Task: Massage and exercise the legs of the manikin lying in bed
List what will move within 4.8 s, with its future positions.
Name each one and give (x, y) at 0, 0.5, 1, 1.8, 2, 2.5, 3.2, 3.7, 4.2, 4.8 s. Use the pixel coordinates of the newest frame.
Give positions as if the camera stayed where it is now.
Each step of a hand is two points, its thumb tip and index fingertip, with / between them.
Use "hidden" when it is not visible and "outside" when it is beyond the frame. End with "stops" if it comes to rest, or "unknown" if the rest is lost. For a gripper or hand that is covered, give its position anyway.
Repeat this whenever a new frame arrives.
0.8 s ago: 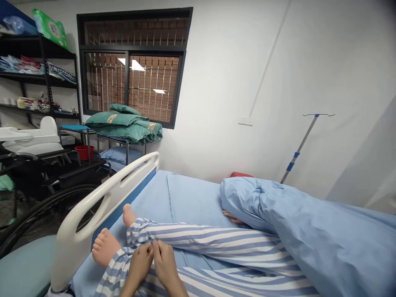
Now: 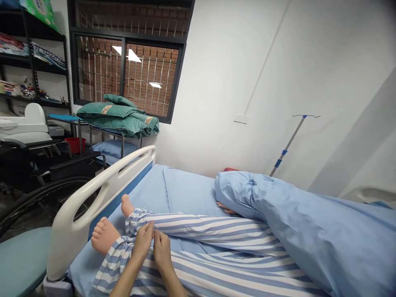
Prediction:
left hand: (154, 221)/(151, 233) (156, 232)/(158, 238) (159, 237)/(158, 245) (168, 233)/(169, 242) (168, 233)/(168, 242) (170, 236)/(170, 244) (179, 226)/(176, 238) (181, 233)/(181, 244) (183, 235)/(181, 247) (191, 231)/(189, 243)
right hand: (157, 229)/(151, 241) (160, 229)/(155, 241) (165, 235)/(162, 248) (174, 230)/(169, 241) (172, 231)/(169, 242) (177, 232)/(175, 246) (181, 232)/(178, 245) (184, 233)/(181, 244) (188, 238)/(186, 250) (195, 236)/(192, 249)

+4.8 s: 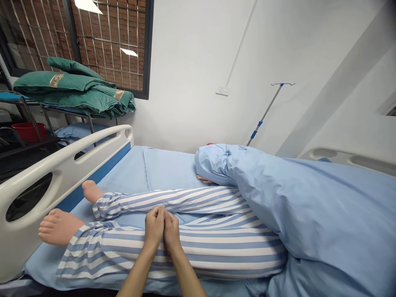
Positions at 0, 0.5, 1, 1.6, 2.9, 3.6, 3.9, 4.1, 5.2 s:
left hand: (162, 207)/(159, 219) (162, 214)/(161, 225) (161, 214)/(161, 225) (166, 216)/(164, 227) (173, 216)/(171, 228) (177, 217)/(173, 228) (185, 209)/(180, 220) (187, 214)/(183, 226) (186, 218)/(184, 229)
right hand: (166, 211)/(163, 223) (165, 212)/(165, 222) (164, 212)/(163, 224) (175, 213)/(175, 226) (178, 213)/(178, 227) (182, 215)/(181, 228) (189, 212)/(187, 226) (190, 212)/(190, 226) (199, 219)/(201, 233)

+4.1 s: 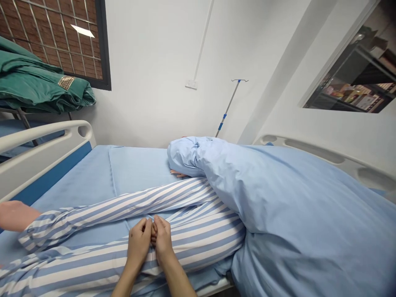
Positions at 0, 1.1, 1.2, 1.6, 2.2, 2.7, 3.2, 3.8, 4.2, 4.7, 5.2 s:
left hand: (152, 218)/(148, 232) (152, 221)/(150, 234) (153, 221)/(150, 234) (163, 213)/(157, 226) (165, 218)/(164, 229) (166, 219)/(164, 231) (169, 218)/(165, 230) (175, 218)/(178, 224) (176, 218)/(179, 225) (178, 219)/(180, 228) (186, 209)/(186, 222)
right hand: (155, 215)/(157, 229) (165, 220)/(167, 234) (166, 219)/(168, 234) (170, 218)/(170, 234) (169, 219)/(169, 231) (171, 218)/(172, 231) (175, 216)/(174, 230) (179, 214)/(180, 226) (182, 210)/(187, 223) (182, 215)/(185, 229) (191, 212)/(191, 224)

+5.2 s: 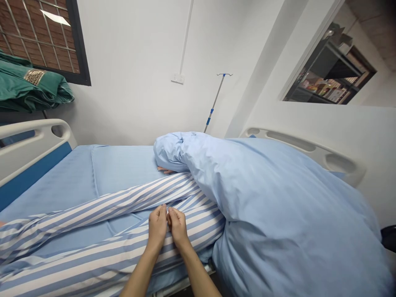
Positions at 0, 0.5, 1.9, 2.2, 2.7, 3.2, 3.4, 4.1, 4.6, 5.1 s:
left hand: (165, 205)/(164, 218) (165, 212)/(168, 221) (175, 208)/(177, 218) (173, 209)/(177, 217) (175, 211)/(178, 219) (186, 200)/(184, 213) (184, 202)/(183, 214) (184, 209)/(188, 219) (181, 214)/(182, 224) (49, 237)/(38, 256)
right hand: (169, 207)/(170, 220) (168, 207)/(170, 219) (181, 203)/(180, 215) (179, 202)/(179, 214) (179, 207)/(180, 218) (187, 203)/(184, 212) (189, 202)/(189, 214) (199, 196)/(202, 208) (197, 201)/(201, 213) (196, 204)/(198, 211)

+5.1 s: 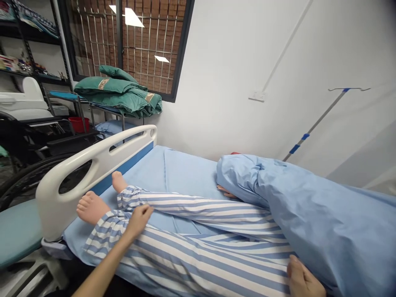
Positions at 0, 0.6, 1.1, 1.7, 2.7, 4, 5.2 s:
left hand: (154, 207)/(147, 217) (138, 211)/(135, 219) (132, 207)/(135, 210) (136, 202)/(134, 211) (141, 207)/(141, 217) (150, 211)/(149, 221) (163, 213)/(160, 223)
right hand: (288, 259)/(289, 269) (258, 242)/(264, 259) (135, 206)/(131, 219) (139, 206)/(132, 215) (143, 204)/(138, 215) (152, 208)/(148, 219) (166, 210)/(160, 221)

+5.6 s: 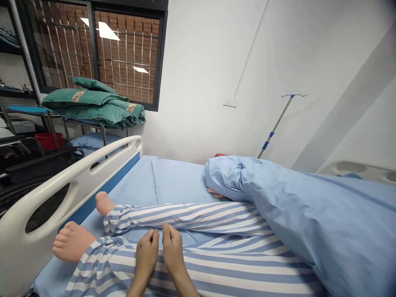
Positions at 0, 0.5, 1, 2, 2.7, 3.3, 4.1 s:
left hand: (157, 230)/(154, 243) (161, 230)/(157, 243) (170, 233)/(170, 246) (189, 229)/(186, 243) (190, 237)/(187, 251) (210, 238)/(209, 253) (216, 239)/(212, 252)
right hand: (164, 225)/(163, 240) (167, 231)/(165, 245) (173, 229)/(170, 241) (192, 233)/(191, 247) (206, 237)/(208, 254) (216, 234)/(216, 250) (233, 240)/(235, 257)

